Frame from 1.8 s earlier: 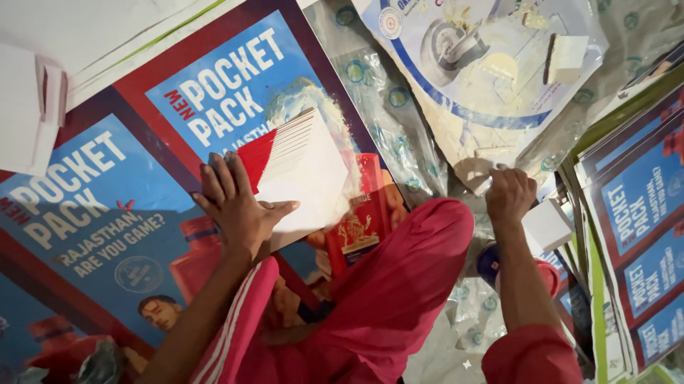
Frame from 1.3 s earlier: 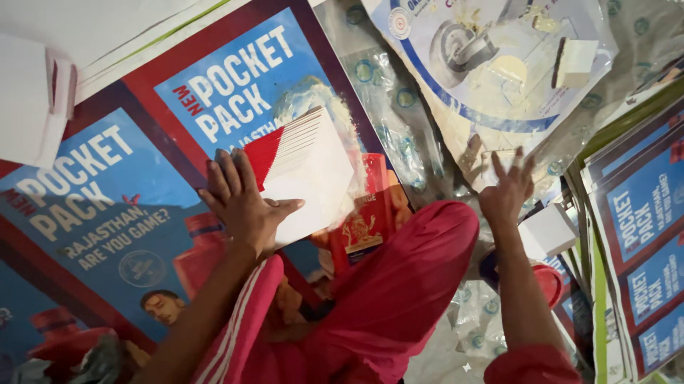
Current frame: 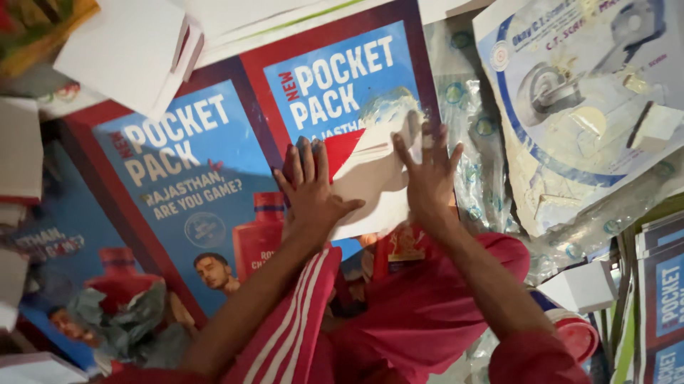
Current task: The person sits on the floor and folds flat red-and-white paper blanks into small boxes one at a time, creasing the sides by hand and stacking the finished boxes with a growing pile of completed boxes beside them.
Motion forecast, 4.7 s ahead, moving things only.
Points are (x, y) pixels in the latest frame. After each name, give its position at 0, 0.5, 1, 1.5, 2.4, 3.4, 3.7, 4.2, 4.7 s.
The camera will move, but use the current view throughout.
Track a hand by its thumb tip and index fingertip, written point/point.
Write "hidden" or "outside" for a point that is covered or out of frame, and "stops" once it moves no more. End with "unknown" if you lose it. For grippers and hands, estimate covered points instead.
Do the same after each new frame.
right hand: (421, 169)/(396, 134) (413, 188)/(374, 157) (384, 195)/(348, 168) (405, 164)/(366, 138) (429, 139)/(398, 104) (436, 149)/(407, 114) (397, 183)/(358, 159) (431, 138)/(402, 104) (406, 202)/(377, 166)

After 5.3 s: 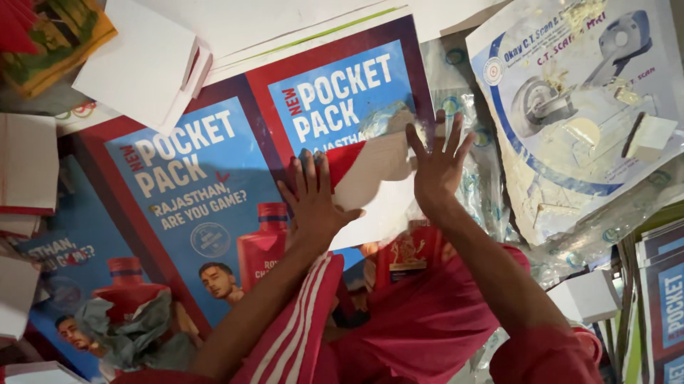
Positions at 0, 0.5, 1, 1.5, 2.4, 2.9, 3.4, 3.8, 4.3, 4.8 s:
right hand: (429, 165)/(411, 126) (395, 207)/(364, 179) (400, 215)/(371, 186) (407, 218)/(375, 188) (395, 244)/(376, 215) (370, 256)/(381, 224) (387, 247)/(398, 214) (382, 247)/(401, 212) (387, 244)/(379, 209) (394, 213)/(383, 179)

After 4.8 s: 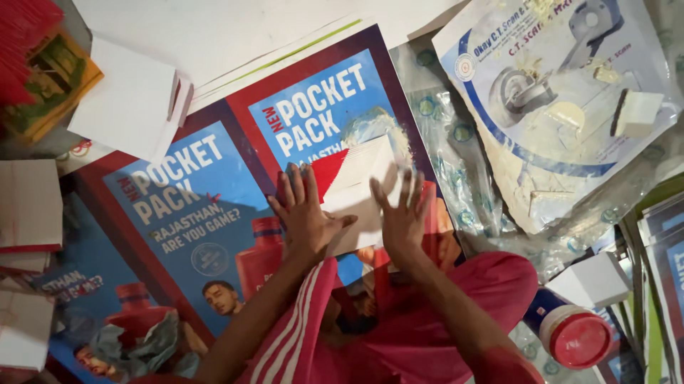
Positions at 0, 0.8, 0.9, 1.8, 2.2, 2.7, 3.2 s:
left hand: (356, 218)/(304, 166) (358, 220)/(320, 167) (359, 220)/(321, 169) (357, 221)/(317, 168) stops
right hand: (390, 215)/(375, 183) (411, 187)/(392, 152) (410, 194)/(396, 159) (402, 202)/(386, 171) (411, 222)/(401, 185) (414, 208)/(397, 174) (400, 231)/(400, 194)

